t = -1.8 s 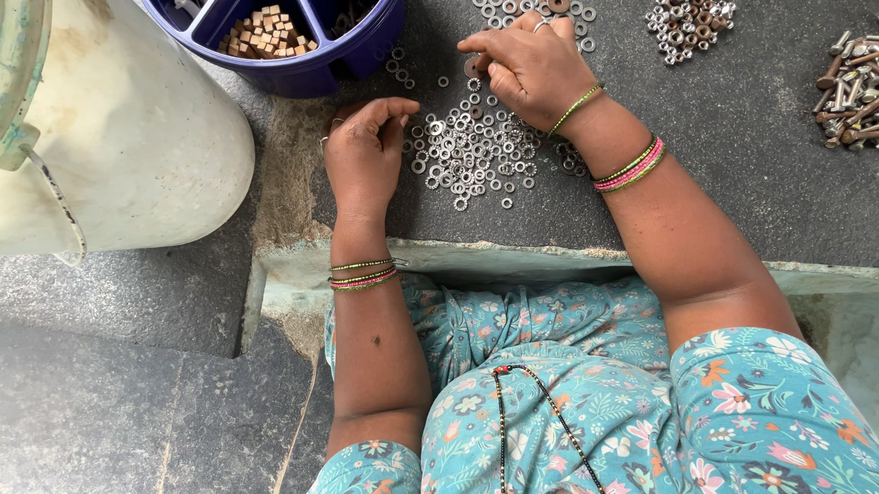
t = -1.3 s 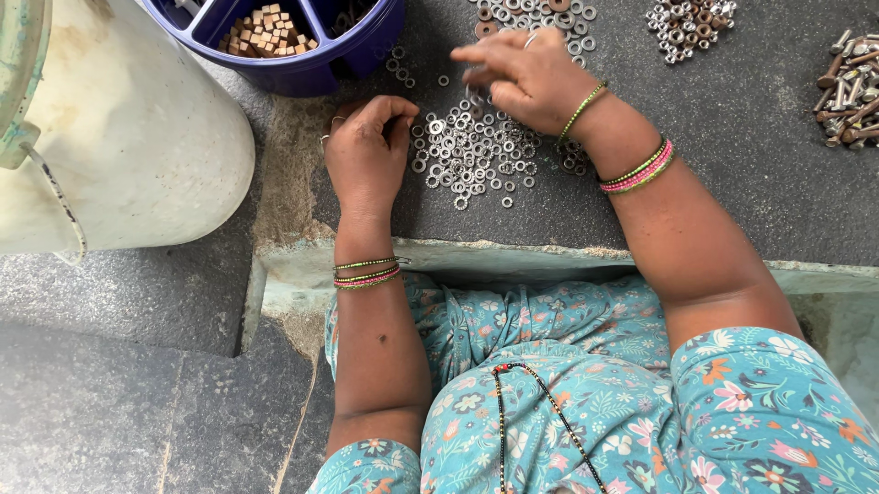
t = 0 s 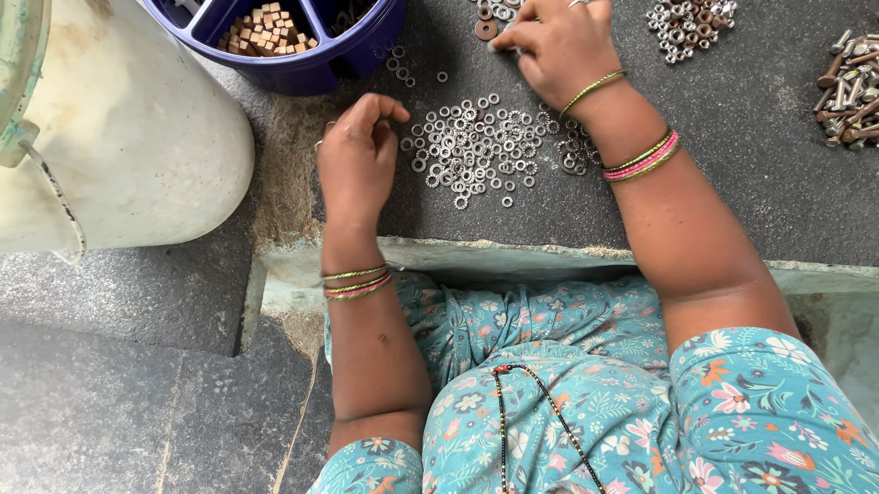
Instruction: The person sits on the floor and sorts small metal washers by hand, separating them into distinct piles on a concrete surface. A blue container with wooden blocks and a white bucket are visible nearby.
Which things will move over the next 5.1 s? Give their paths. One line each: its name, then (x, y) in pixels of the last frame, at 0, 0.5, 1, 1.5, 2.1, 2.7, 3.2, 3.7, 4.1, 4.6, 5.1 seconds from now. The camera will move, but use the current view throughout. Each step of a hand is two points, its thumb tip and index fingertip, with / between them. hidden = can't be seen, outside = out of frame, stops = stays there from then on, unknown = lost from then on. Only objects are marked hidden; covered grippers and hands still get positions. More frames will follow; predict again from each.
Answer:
left hand: (388, 127)/(394, 115) (392, 143)/(385, 133) (379, 117)/(391, 93) (466, 142)/(478, 108) (404, 136)/(416, 85) (403, 142)/(401, 132) (422, 147)/(410, 126) (402, 130)/(413, 118) (417, 155)/(432, 143) (419, 151)/(435, 118) (398, 135)/(411, 105)
right hand: (525, 52)/(501, 53) (496, 97)/(484, 109) (463, 121)/(440, 106) (520, 80)/(504, 84) (517, 62)/(490, 48) (484, 117)/(459, 107) (498, 102)/(478, 105) (493, 115)/(473, 118) (494, 100)/(476, 100) (498, 111)/(476, 109) (491, 130)/(469, 136)

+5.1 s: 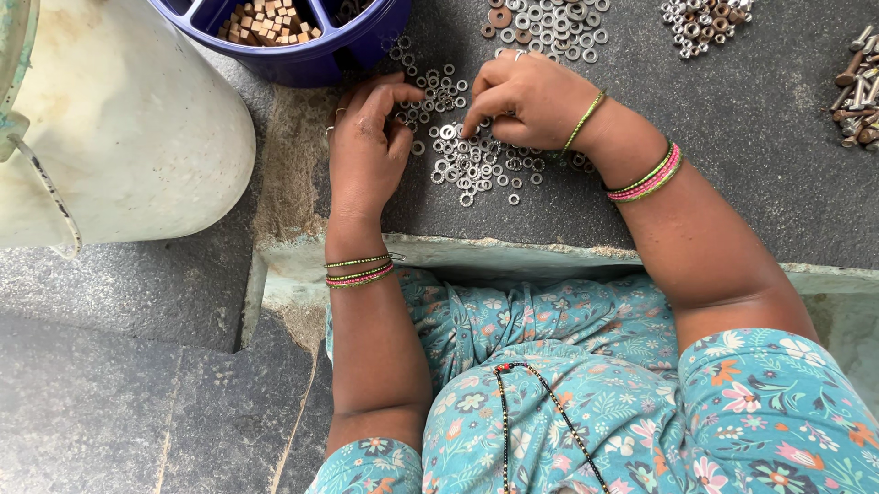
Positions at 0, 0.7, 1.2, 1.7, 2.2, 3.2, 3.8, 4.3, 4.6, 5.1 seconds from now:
left hand: (400, 129)/(413, 97) (396, 128)/(418, 109) (409, 151)/(414, 126) (446, 122)/(427, 114) (430, 124)/(451, 114) (450, 138)/(474, 106) (423, 120)/(438, 68) (450, 152)/(475, 140) (456, 153)/(481, 127) (409, 157)/(427, 153)
right hand: (495, 124)/(473, 130) (487, 112)/(462, 113) (527, 79)/(511, 85) (513, 93)/(502, 99) (519, 97)/(493, 98) (519, 82)/(485, 73) (505, 118)/(488, 126) (522, 104)/(500, 110) (515, 95)/(495, 96) (527, 87)/(510, 89)

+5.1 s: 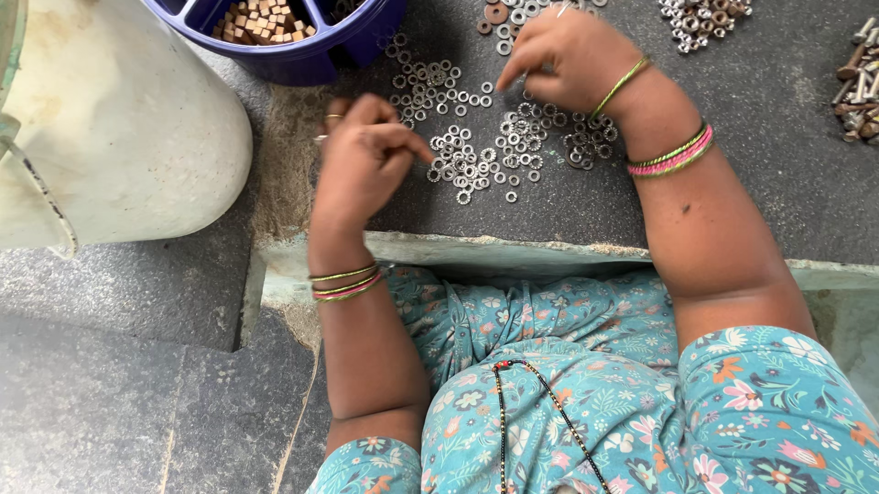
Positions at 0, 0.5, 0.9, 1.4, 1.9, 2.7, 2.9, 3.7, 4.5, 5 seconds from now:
left hand: (407, 157)/(424, 152) (409, 150)/(428, 137) (426, 159)/(433, 117) (430, 162)/(435, 113) (451, 140)/(434, 98) (425, 126)/(436, 91) (421, 137)/(434, 92) (446, 164)/(442, 96) (423, 132)/(430, 97) (421, 132)/(431, 99)
right hand: (524, 85)/(507, 87) (497, 123)/(466, 119) (496, 136)/(471, 142) (490, 132)/(471, 139) (533, 68)/(517, 76) (505, 130)/(479, 135) (493, 147)/(465, 156) (495, 148)/(468, 156) (491, 120)/(505, 110) (533, 36)/(534, 29)

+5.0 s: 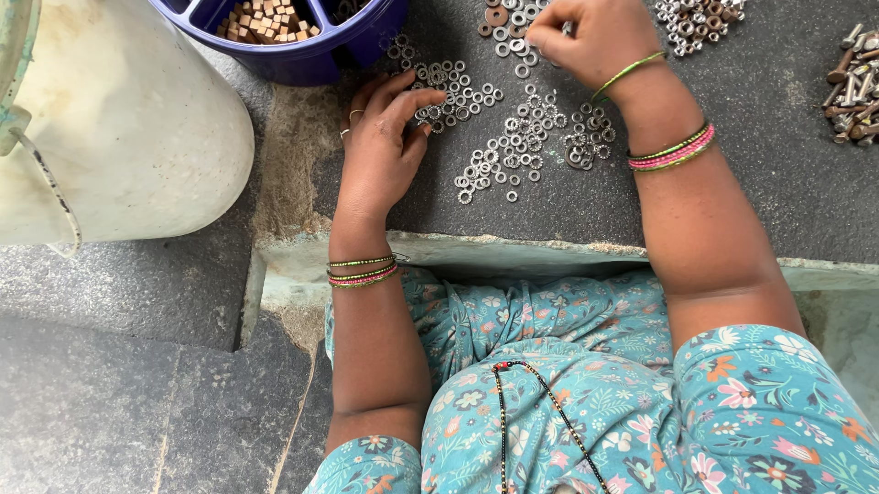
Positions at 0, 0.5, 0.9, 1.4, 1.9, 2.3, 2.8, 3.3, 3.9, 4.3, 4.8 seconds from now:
left hand: (426, 131)/(437, 98) (420, 130)/(440, 100) (470, 167)/(454, 107) (455, 142)/(450, 104) (415, 130)/(444, 93) (412, 123)/(424, 75) (420, 142)/(444, 109) (445, 152)/(445, 107) (465, 154)/(447, 87) (468, 160)/(449, 92) (464, 152)/(449, 95)
right hand: (538, 37)/(539, 31) (499, 128)/(486, 132) (550, 70)/(540, 60) (488, 138)/(485, 117) (481, 155)/(474, 120) (494, 124)/(478, 120) (479, 177)/(479, 165) (551, 40)/(563, 30) (515, 98)/(511, 84) (538, 102)/(535, 84) (543, 150)/(537, 108)

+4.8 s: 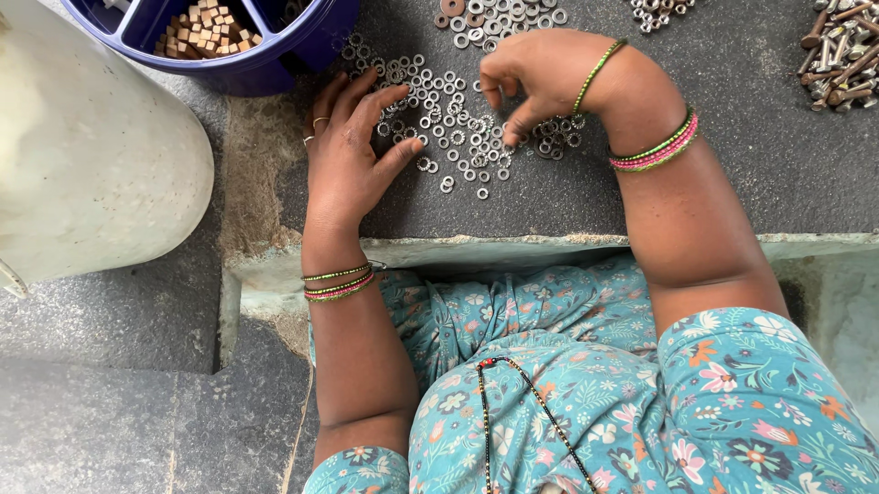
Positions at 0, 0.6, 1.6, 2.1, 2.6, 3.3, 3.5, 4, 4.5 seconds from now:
pile of small silver washers: (459, 126) (457, 116) (424, 137) (407, 134) (378, 144) stops
left hand: (425, 150)/(401, 93) (427, 165)/(385, 68) (389, 103)/(310, 55) (334, 128)/(323, 59) (257, 154)/(299, 45) (226, 163)/(295, 49) (221, 161)/(291, 46) (259, 156)/(313, 51) (306, 142)/(346, 62)
right hand: (508, 139)/(497, 96) (541, 196)/(557, 67) (379, 90)/(361, 36) (458, 201)/(415, 80) (367, 136)/(348, 51) (373, 201)/(356, 191) (392, 217)/(386, 222) (496, 70)/(481, 66) (452, 167)/(447, 160)

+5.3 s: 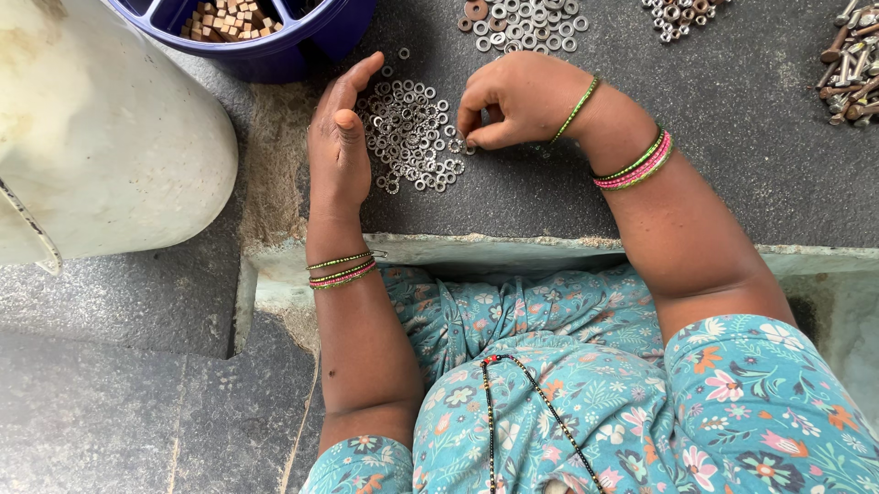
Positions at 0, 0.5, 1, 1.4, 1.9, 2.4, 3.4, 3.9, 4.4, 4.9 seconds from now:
right hand: (472, 143)/(463, 130) (463, 131)/(457, 123) (502, 45)/(513, 23) (482, 123)/(472, 112) (470, 168)/(468, 152) (441, 178)/(428, 172) (485, 157)/(474, 141) (487, 139)/(473, 115) (457, 135)/(449, 118) (473, 127)/(460, 110)

